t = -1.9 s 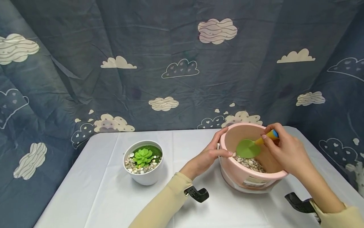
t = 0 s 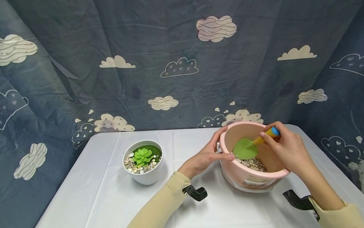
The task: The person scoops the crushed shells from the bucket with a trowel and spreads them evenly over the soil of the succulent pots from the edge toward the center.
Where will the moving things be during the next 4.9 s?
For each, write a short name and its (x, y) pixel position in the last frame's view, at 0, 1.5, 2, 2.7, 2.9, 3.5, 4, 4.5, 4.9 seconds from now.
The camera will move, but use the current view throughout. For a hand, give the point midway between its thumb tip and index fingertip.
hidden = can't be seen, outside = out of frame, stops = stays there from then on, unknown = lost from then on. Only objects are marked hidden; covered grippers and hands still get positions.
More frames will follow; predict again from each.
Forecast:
green trowel with yellow handle: (254, 143) (248, 142) (246, 141) (241, 148) (242, 149) (241, 148) (254, 146) (259, 150) (259, 154)
right hand: (266, 133) (259, 125) (257, 125) (252, 134) (252, 137) (251, 135) (263, 132) (265, 134) (262, 134)

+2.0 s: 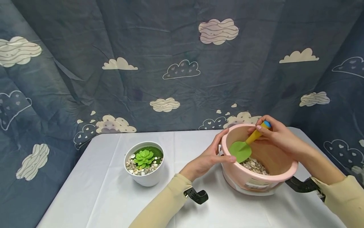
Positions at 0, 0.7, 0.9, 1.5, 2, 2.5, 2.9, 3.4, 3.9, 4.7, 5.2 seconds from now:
green trowel with yellow handle: (247, 143) (243, 150) (243, 151) (243, 150) (256, 149) (261, 152) (261, 156) (253, 157) (249, 155) (265, 151) (273, 153)
right hand: (259, 127) (254, 136) (254, 139) (253, 137) (265, 134) (267, 136) (264, 136) (254, 134) (256, 131) (282, 131) (299, 135)

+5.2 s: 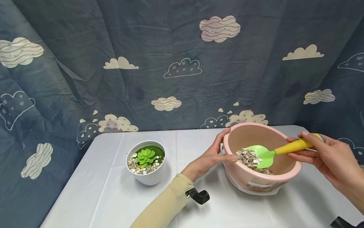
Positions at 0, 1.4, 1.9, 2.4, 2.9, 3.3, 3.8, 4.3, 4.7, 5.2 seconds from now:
green trowel with yellow handle: (275, 152) (279, 146) (276, 144) (268, 143) (256, 138) (249, 136) (245, 135) (241, 134) (234, 136) (225, 134)
left hand: (238, 142) (236, 142) (227, 141) (214, 141) (196, 142) (176, 143) (152, 147) (146, 153) (146, 157) (146, 157)
right hand: (302, 134) (312, 130) (309, 129) (301, 127) (288, 124) (281, 122) (278, 122) (275, 122) (269, 123) (258, 120)

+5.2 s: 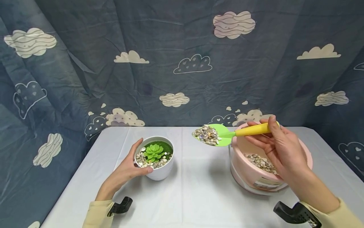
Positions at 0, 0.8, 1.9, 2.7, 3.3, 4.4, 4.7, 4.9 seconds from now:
green trowel with yellow handle: (235, 133) (213, 132) (180, 141) (174, 138) (172, 137) (168, 136) stops
right hand: (270, 120) (246, 118) (205, 127) (194, 121) (189, 121) (184, 117) stops

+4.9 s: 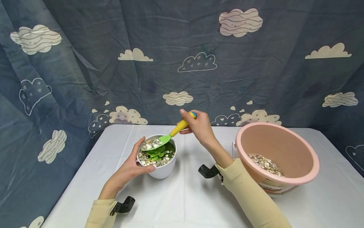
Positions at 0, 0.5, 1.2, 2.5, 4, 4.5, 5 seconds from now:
green trowel with yellow handle: (171, 135) (172, 134) (181, 131) (178, 141) (184, 134) stops
right hand: (187, 116) (188, 116) (199, 114) (198, 128) (202, 127) (201, 129) (200, 131)

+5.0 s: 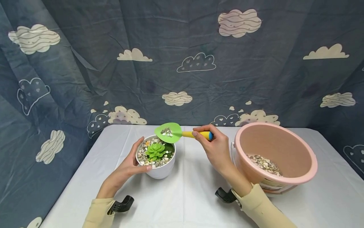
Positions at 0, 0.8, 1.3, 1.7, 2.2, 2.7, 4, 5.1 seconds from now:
green trowel with yellow handle: (183, 134) (182, 135) (185, 138) (188, 137) (195, 135) (228, 128) (301, 126) (281, 142)
left hand: (154, 150) (155, 150) (155, 150) (155, 150) (155, 151) (152, 149) (207, 154) (245, 153)
right hand: (200, 131) (198, 139) (199, 139) (208, 135) (220, 134) (259, 129) (344, 119) (306, 136)

